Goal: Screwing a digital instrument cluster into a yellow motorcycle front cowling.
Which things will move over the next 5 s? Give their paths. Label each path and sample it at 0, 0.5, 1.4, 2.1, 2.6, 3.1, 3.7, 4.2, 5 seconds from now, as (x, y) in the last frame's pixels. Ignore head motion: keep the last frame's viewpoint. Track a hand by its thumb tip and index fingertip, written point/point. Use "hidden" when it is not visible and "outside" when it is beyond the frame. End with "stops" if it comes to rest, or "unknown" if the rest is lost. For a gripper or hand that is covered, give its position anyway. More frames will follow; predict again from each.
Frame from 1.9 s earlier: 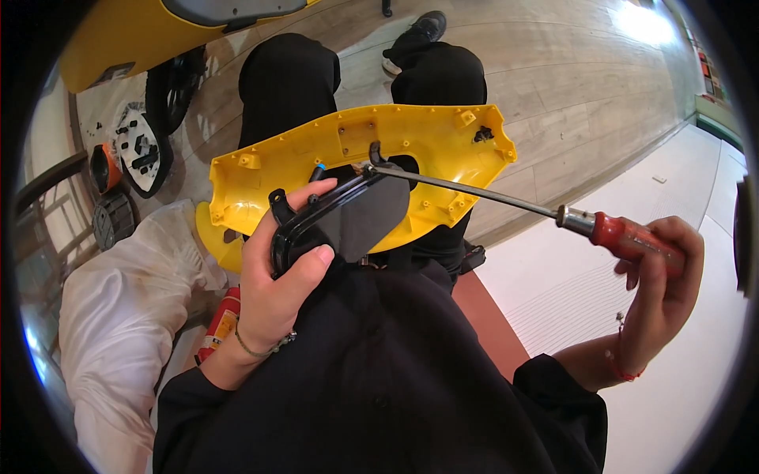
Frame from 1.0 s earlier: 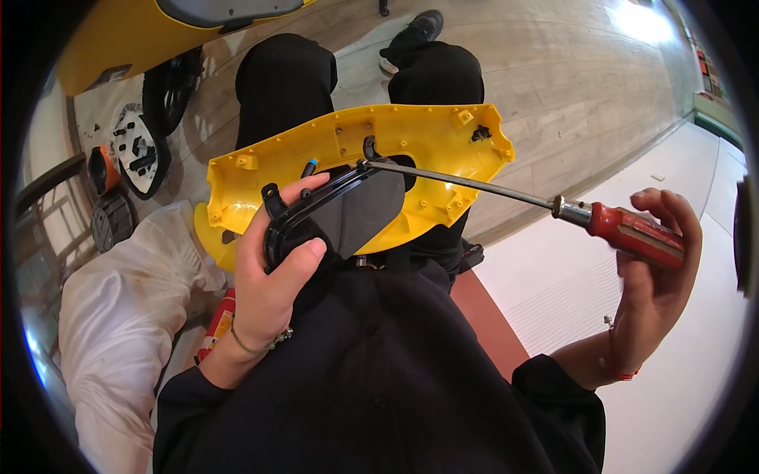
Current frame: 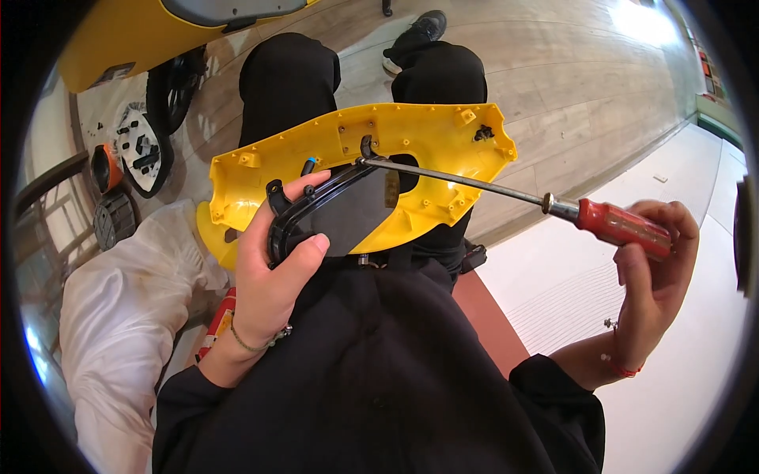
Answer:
black digital instrument cluster: (336, 214) (346, 218) (351, 224) (351, 224) (346, 222) (344, 226) (337, 226) (348, 229) (367, 252)
red-handled screwdriver: (565, 210) (576, 216) (565, 221) (571, 220) (555, 221) (550, 221) (544, 225) (569, 223) (593, 269)
left hand: (320, 242)/(323, 180) (326, 244)/(331, 182) (332, 244)/(337, 190) (339, 249)/(344, 191) (335, 243)/(340, 189) (334, 246)/(336, 192) (324, 249)/(327, 193) (330, 253)/(335, 196) (357, 296)/(368, 227)
right hand: (650, 224)/(654, 196) (647, 240)/(663, 198) (635, 236)/(663, 182) (641, 237)/(672, 188) (624, 241)/(650, 180) (631, 231)/(642, 183) (619, 240)/(640, 190) (650, 274)/(654, 210) (546, 257)/(558, 239)

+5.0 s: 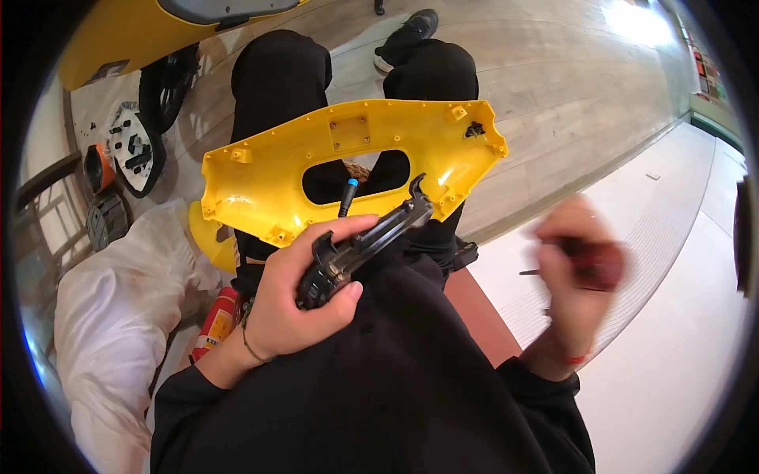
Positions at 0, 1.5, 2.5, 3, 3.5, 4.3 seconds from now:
black digital instrument cluster: (362, 246) (394, 246) (392, 245) (389, 256) (355, 234) (347, 221)
red-handled screwdriver: (589, 265) (477, 217) (479, 214) (497, 231) (501, 144) (637, 250)
left hand: (351, 291)/(363, 221) (374, 312)/(404, 244) (366, 306)/(410, 258) (369, 301)/(400, 243) (336, 272)/(336, 210) (286, 235)/(315, 177)
right hand: (543, 253)/(554, 235) (433, 221)/(438, 220) (436, 223)/(436, 223) (452, 221)/(458, 220) (492, 154)/(499, 148) (696, 270)/(665, 228)

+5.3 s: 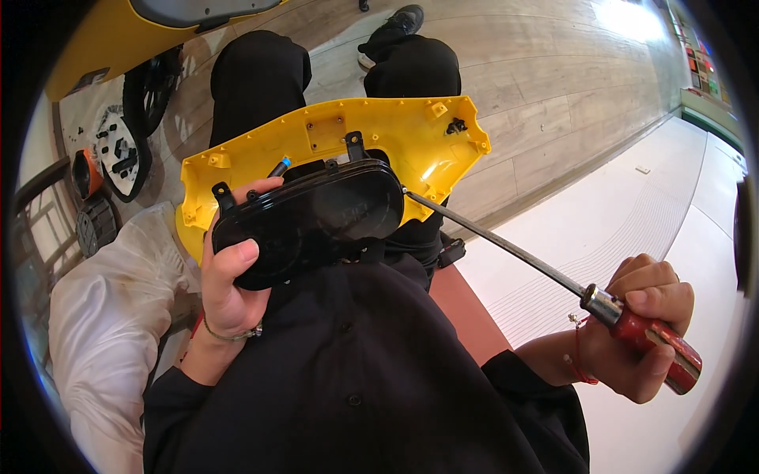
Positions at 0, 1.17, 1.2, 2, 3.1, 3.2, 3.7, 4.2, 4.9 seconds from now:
black digital instrument cluster: (312, 222) (309, 221) (308, 221) (293, 215) (277, 207) (281, 210) (274, 210) (270, 203) (271, 202)
red-handled screwdriver: (600, 305) (574, 290) (574, 290) (533, 244) (506, 234) (512, 232) (502, 228) (487, 215) (488, 206)
left hand: (247, 248)/(272, 177) (257, 251)/(276, 179) (255, 251)/(274, 179) (255, 245)/(263, 174) (238, 233)/(244, 170) (241, 236)/(248, 173) (235, 237)/(241, 174) (232, 231)/(236, 172) (230, 227)/(238, 168)
right hand: (656, 371)/(636, 299) (601, 382)/(656, 279) (595, 381)/(656, 281) (617, 330)/(660, 272) (555, 328)/(618, 266) (562, 324)/(626, 258) (554, 291)/(606, 248) (540, 315)/(598, 234) (572, 276)/(615, 207)

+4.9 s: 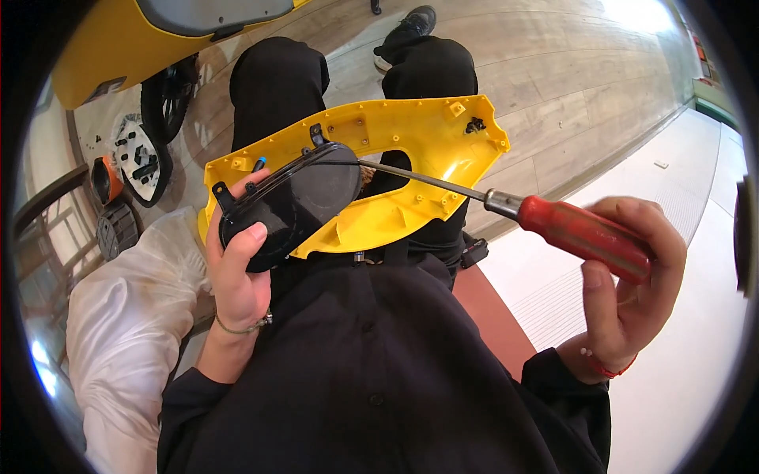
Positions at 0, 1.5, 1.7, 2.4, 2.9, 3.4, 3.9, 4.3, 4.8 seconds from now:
black digital instrument cluster: (293, 205) (296, 204) (301, 205) (300, 204) (309, 206) (318, 209) (327, 211) (329, 233) (337, 234)
red-handled screwdriver: (503, 204) (526, 215) (537, 217) (530, 203) (532, 213) (578, 254) (636, 277) (488, 235) (466, 240)
right hand: (587, 272)/(628, 201) (596, 279)/(656, 186) (602, 278)/(663, 189) (612, 294)/(668, 204) (579, 295)/(669, 215) (632, 367)/(652, 272) (648, 272)/(654, 245) (455, 219)/(464, 204) (445, 216)/(453, 203)

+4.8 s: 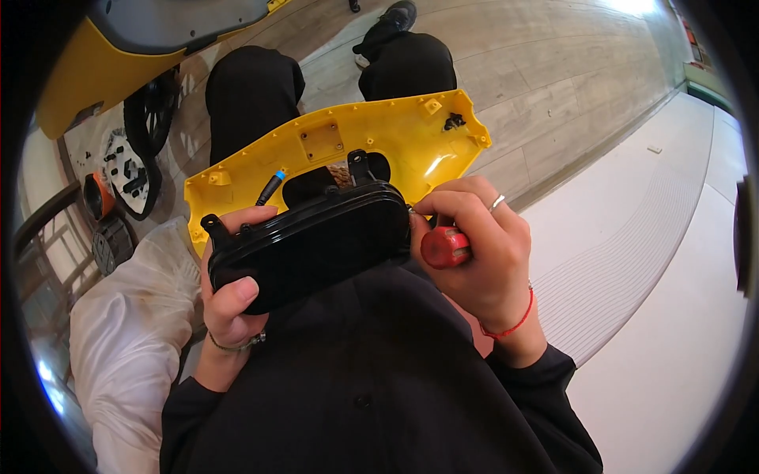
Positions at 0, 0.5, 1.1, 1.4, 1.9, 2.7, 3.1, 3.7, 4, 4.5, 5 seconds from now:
black digital instrument cluster: (312, 246) (317, 241) (323, 251) (327, 268) (322, 237) (396, 284) (406, 264) (373, 280) (351, 297) (336, 276) (322, 254)
red-handled screwdriver: (445, 246) (427, 248) (468, 238) (460, 264) (469, 278) (446, 314) (435, 289) (433, 278) (443, 283) (498, 160) (496, 136)
left hand: (242, 288)/(263, 204) (259, 258)/(290, 193) (272, 219)/(302, 204) (291, 231)/(325, 225) (195, 194)/(302, 147) (441, 215)/(444, 265) (412, 230)/(439, 214) (333, 244)/(394, 242) (330, 290)/(396, 294) (312, 260)/(385, 268) (284, 227)/(356, 203)
right hand: (423, 221)/(429, 209) (430, 233)/(422, 219) (428, 293)/(413, 276) (429, 329)/(414, 314) (423, 346)/(410, 327) (378, 377)/(357, 366) (372, 343)/(367, 323) (416, 250)/(411, 244) (433, 245)/(422, 240) (479, 167)/(487, 159) (481, 142)/(489, 134)

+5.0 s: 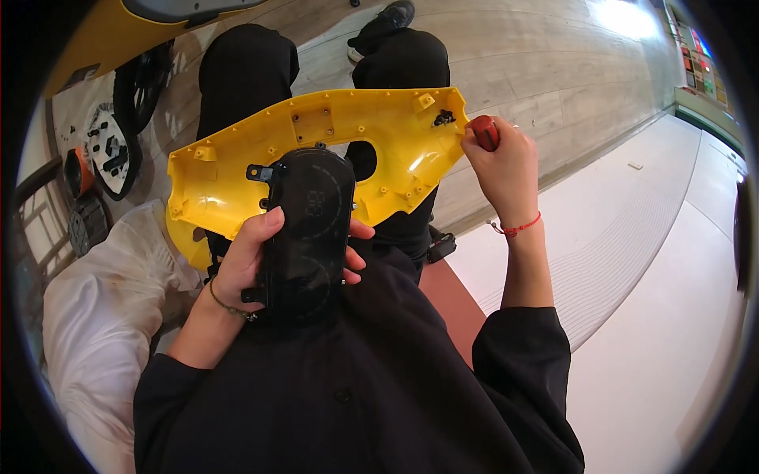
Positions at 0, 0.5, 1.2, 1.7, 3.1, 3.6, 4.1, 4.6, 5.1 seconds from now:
black digital instrument cluster: (306, 235) (297, 226) (297, 230) (303, 234) (300, 239) (301, 240) (295, 234) (290, 233) (290, 231)
red-handled screwdriver: (484, 134) (593, 250) (537, 296) (521, 306) (528, 267) (527, 250) (520, 260) (501, 273) (513, 255)
left hand: (272, 200)/(343, 187) (270, 211)/(335, 181) (282, 223)/(331, 184) (295, 235)/(331, 190) (308, 231)/(326, 201) (309, 237)/(330, 197) (303, 229)/(323, 185) (296, 231)/(318, 182) (294, 226)/(314, 179)
right hand: (469, 139)/(477, 132) (671, 256)/(637, 211) (611, 391)/(614, 294) (537, 423)/(602, 315) (617, 361)/(664, 270) (613, 325)/(669, 219) (634, 310)/(639, 264) (605, 341)/(641, 288) (603, 334)/(647, 260)

